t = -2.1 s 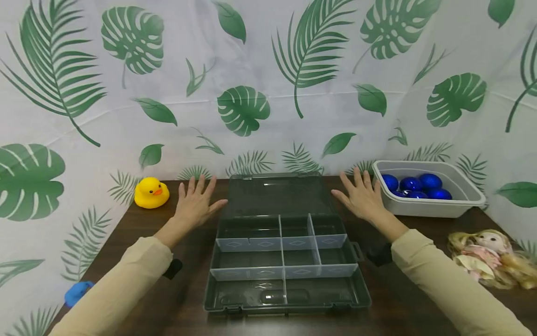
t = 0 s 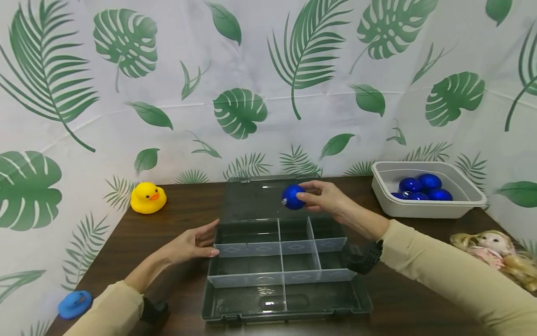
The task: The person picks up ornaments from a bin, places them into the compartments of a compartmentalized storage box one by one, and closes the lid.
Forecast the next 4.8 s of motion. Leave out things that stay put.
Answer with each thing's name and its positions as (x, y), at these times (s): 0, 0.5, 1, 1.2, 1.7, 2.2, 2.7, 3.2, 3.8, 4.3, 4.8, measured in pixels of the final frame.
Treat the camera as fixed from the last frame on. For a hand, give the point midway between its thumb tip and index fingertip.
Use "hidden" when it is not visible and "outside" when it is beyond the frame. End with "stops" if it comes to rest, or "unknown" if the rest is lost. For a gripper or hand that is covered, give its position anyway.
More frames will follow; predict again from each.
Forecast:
glittery blue ball ornament: (294, 197) (254, 238) stops
shiny blue ball ornament: (400, 195) (400, 195) (400, 195) (400, 195) (369, 199) (337, 203) (303, 207) (294, 234) stops
shiny blue ball ornament: (409, 186) (409, 186) (409, 186) (409, 186) (409, 186) (409, 186) (409, 186) (409, 186) (409, 186) (409, 186) (398, 187)
right hand: (304, 190) (289, 207) (389, 178) (396, 186) unknown

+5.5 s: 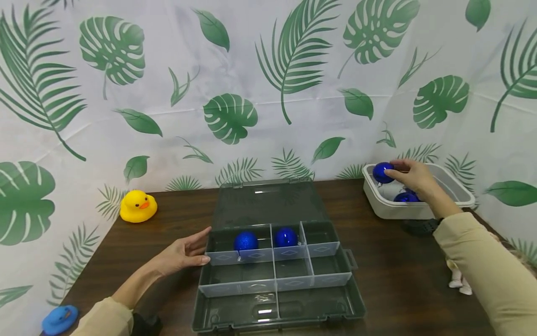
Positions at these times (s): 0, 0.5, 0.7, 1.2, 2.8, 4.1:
shiny blue ball ornament: (383, 173) (324, 199) (318, 218) (318, 236) stops
shiny blue ball ornament: (406, 198) (406, 198) (406, 198) (406, 198) (379, 172) (246, 269)
right hand: (386, 166) (335, 193) (327, 211) (332, 207) (379, 166) (293, 215)

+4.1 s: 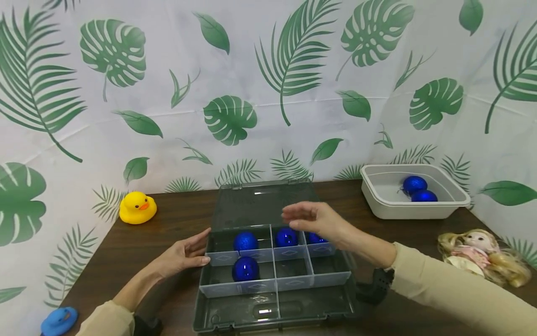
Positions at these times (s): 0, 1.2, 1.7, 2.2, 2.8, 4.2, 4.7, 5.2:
matte blue ball ornament: (424, 197) (424, 197) (400, 195) (376, 173) (303, 230) (288, 267) stops
glittery blue ball ornament: (415, 185) (415, 185) (415, 185) (415, 185) (415, 185) (415, 185) (414, 184) (394, 186)

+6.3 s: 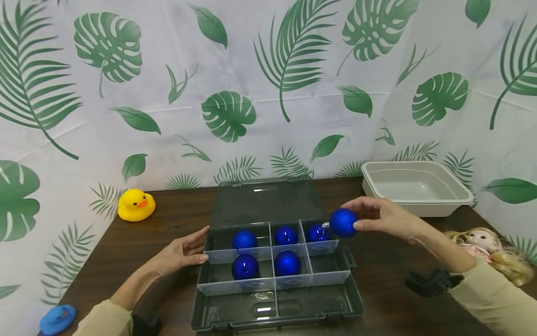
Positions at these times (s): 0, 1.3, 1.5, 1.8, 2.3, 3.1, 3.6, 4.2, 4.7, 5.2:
gray compartment storage box with hinged lid: (274, 259) (274, 259) (274, 259) (275, 260) (275, 258) (274, 258) (278, 260) (276, 213) stops
glittery blue ball ornament: (343, 223) (314, 201) stops
left hand: (210, 241) (202, 203) (209, 200) (214, 203) (214, 193) (196, 218) (200, 233) (225, 214) (227, 217) (300, 218)
right hand: (351, 216) (326, 189) (323, 190) (321, 191) (323, 179) (356, 197) (357, 220) (338, 208) stops

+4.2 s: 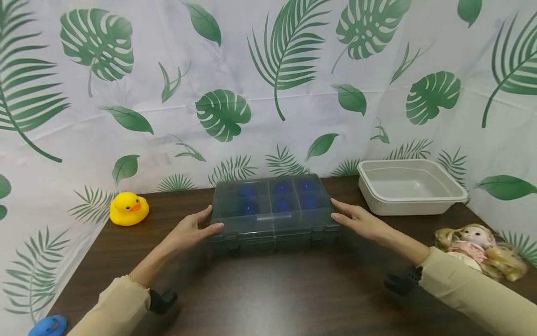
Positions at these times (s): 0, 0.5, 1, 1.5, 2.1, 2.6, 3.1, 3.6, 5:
left hand: (220, 215) (222, 218) (297, 217) (316, 219) (317, 220) (317, 219) (317, 219) (314, 216) (231, 220)
right hand: (335, 206) (333, 209) (334, 210) (344, 227) (325, 242) (327, 243) (320, 239) (309, 239) (241, 252)

